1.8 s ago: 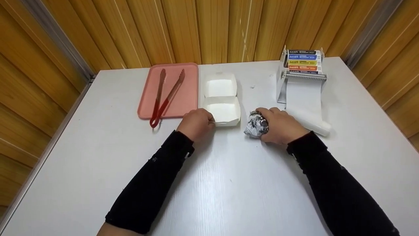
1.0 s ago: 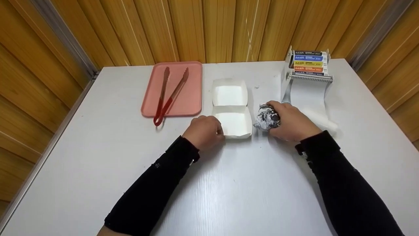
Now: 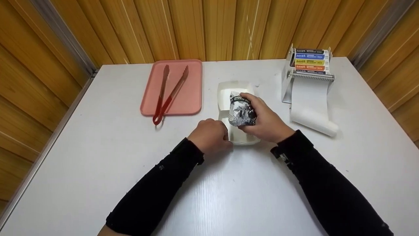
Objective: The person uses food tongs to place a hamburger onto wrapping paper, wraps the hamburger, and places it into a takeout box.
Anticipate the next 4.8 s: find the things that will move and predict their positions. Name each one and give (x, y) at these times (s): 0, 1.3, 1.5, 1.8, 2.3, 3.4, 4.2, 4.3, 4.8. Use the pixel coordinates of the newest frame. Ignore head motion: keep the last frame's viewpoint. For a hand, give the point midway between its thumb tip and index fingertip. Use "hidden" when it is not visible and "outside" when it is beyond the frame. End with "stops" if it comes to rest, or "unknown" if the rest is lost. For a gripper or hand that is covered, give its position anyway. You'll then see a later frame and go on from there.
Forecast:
hamburger wrapped in black-and-white paper: (242, 111) (240, 126) (240, 127) (240, 128) (242, 128) (236, 122) (233, 124) (233, 124) hidden
clamshell takeout burger box: (237, 114) (242, 112) (241, 112) (241, 112) (241, 112) (231, 108) (233, 114) stops
left hand: (232, 148) (235, 126) (237, 128) (241, 127) (239, 131) (233, 124) (221, 116) (225, 116) (229, 117)
right hand: (243, 113) (246, 126) (247, 127) (246, 128) (252, 105) (247, 82) (245, 106) (245, 109) (247, 119)

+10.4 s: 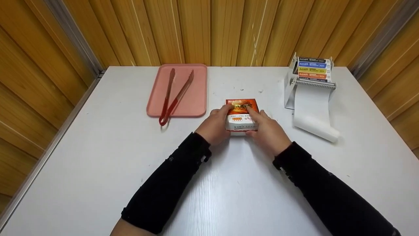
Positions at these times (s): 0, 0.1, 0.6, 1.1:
right hand: (251, 122) (251, 122) (254, 120) (257, 112)

